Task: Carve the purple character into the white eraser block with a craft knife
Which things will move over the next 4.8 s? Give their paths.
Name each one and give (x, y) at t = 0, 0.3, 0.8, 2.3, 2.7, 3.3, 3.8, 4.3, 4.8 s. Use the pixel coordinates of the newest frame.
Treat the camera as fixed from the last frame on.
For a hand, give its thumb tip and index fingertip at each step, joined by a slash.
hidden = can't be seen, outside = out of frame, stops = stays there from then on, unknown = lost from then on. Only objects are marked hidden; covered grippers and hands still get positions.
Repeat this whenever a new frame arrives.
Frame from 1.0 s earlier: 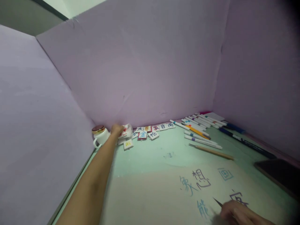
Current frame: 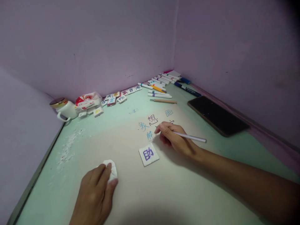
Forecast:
silver craft knife: (182, 135) (182, 135) (180, 135) (184, 135) (184, 135) (181, 138) (172, 140) (168, 138) (166, 142)
crumpled white tissue: (111, 169) (113, 167) (149, 150) (92, 99) (89, 98) (82, 95) stops
left hand: (111, 179)/(113, 166) (108, 174)/(114, 168) (144, 149)/(152, 151) (84, 89)/(81, 88) unknown
right hand: (160, 125)/(157, 135) (160, 124)/(156, 135) (159, 125)/(156, 135) (163, 126)/(158, 139) (162, 124)/(158, 136) (156, 137)/(158, 135) (153, 140)/(158, 151) (151, 140)/(155, 149) (146, 146)/(151, 155)

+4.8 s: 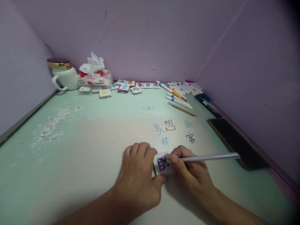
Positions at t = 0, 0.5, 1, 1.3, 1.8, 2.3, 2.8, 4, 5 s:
silver craft knife: (202, 158) (199, 159) (200, 164) (203, 162) (202, 165) (202, 163) stops
left hand: (158, 173)/(158, 162) (158, 174)/(159, 162) (157, 172)/(159, 160) (160, 173)/(159, 161) (157, 173)/(159, 160) (159, 172)/(158, 161) (160, 172)/(158, 161) (160, 171)/(159, 160) (165, 171)/(159, 160)
right hand: (169, 154)/(172, 167) (167, 157)/(168, 166) (166, 160)/(168, 168) (167, 159)/(169, 167) (165, 159)/(170, 168) (167, 155)/(172, 170) (168, 156)/(174, 172) (168, 156)/(175, 173) (170, 157)/(177, 175)

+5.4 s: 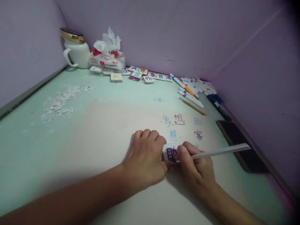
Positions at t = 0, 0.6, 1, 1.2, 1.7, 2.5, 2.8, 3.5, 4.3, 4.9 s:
silver craft knife: (212, 153) (209, 138) (206, 138) (205, 138) (202, 136) (198, 136) (199, 136) (200, 136) (202, 136) (203, 139)
left hand: (170, 162)/(164, 150) (161, 157)/(168, 141) (159, 154)/(169, 142) (159, 155)/(170, 142) (159, 154)/(169, 142) (164, 152)/(168, 141) (164, 153)/(168, 142) stops
right hand: (180, 146)/(186, 164) (187, 136)/(182, 145) (183, 136)/(180, 145) (182, 136)/(179, 146) (179, 136)/(181, 146) (179, 136)/(183, 145) (180, 136)/(185, 145) (181, 136)/(185, 146) (182, 136)/(186, 147) (183, 138)/(188, 148)

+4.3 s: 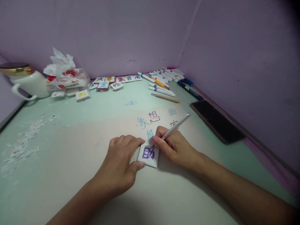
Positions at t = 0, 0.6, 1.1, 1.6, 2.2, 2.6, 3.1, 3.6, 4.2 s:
silver craft knife: (171, 131) (172, 133) (172, 133) (174, 136) (173, 136) (174, 137) (174, 140) (174, 141) (192, 131)
left hand: (143, 159)/(146, 146) (142, 160)/(145, 146) (142, 159)/(145, 145) (143, 161)/(142, 147) (146, 162)/(142, 146) (147, 161)/(144, 146) (148, 162)/(144, 148) (149, 162)/(144, 148) (144, 158)/(140, 142)
right hand: (152, 138)/(160, 146) (154, 139)/(162, 147) (154, 138)/(163, 147) (154, 139)/(163, 149) (154, 139)/(163, 148) (154, 139)/(164, 149) (153, 140)/(165, 150) (153, 142)/(164, 151) (165, 128)/(162, 132)

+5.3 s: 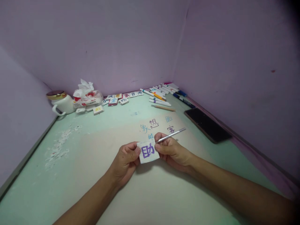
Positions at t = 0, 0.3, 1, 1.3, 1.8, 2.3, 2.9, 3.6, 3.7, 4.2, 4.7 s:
white eraser block with purple character: (148, 151) (148, 151) (148, 151) (148, 151) (148, 151) (148, 150) (148, 151) (148, 153) (148, 156) (147, 159) (148, 159)
silver craft knife: (169, 136) (170, 136) (169, 136) (169, 136) (169, 136) (169, 136) (169, 135) (174, 132) (178, 128) (173, 134) (167, 138)
left hand: (144, 149)/(147, 145) (144, 149)/(148, 145) (145, 149)/(148, 145) (144, 149)/(148, 146) (145, 149)/(148, 146) (145, 150)/(148, 146) (145, 150)/(148, 147) (147, 150)/(144, 156) (146, 152)/(142, 162) (146, 167)/(145, 153) (147, 166)/(145, 152)
right hand: (154, 146)/(157, 141) (155, 147)/(158, 142) (155, 146)/(157, 142) (155, 146)/(157, 141) (155, 146)/(157, 141) (155, 146)/(157, 141) (156, 146)/(157, 141) (153, 142)/(159, 141) (158, 132)/(161, 138) (159, 134)/(157, 143) (155, 141)/(155, 148)

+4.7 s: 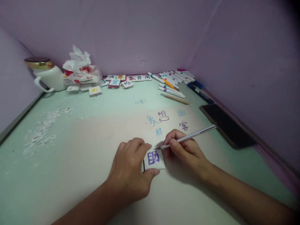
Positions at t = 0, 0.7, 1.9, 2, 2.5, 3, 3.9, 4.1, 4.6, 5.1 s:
silver craft knife: (186, 137) (185, 140) (182, 140) (182, 139) (183, 141) (184, 143) (185, 151) (186, 152) (191, 148) (194, 152)
left hand: (152, 166)/(151, 149) (153, 166)/(151, 152) (152, 165)/(152, 153) (152, 165)/(152, 152) (153, 166)/(151, 153) (154, 166)/(150, 154) (153, 162)/(149, 161) (153, 161)/(149, 161) (155, 162)/(150, 159) (152, 169)/(151, 156)
right hand: (169, 139)/(166, 148) (163, 145)/(162, 152) (161, 145)/(165, 152) (161, 145)/(165, 152) (161, 145)/(165, 153) (161, 145)/(166, 156) (160, 149)/(166, 160) (160, 150)/(166, 162) (166, 148)/(170, 160) (168, 151)/(169, 162)

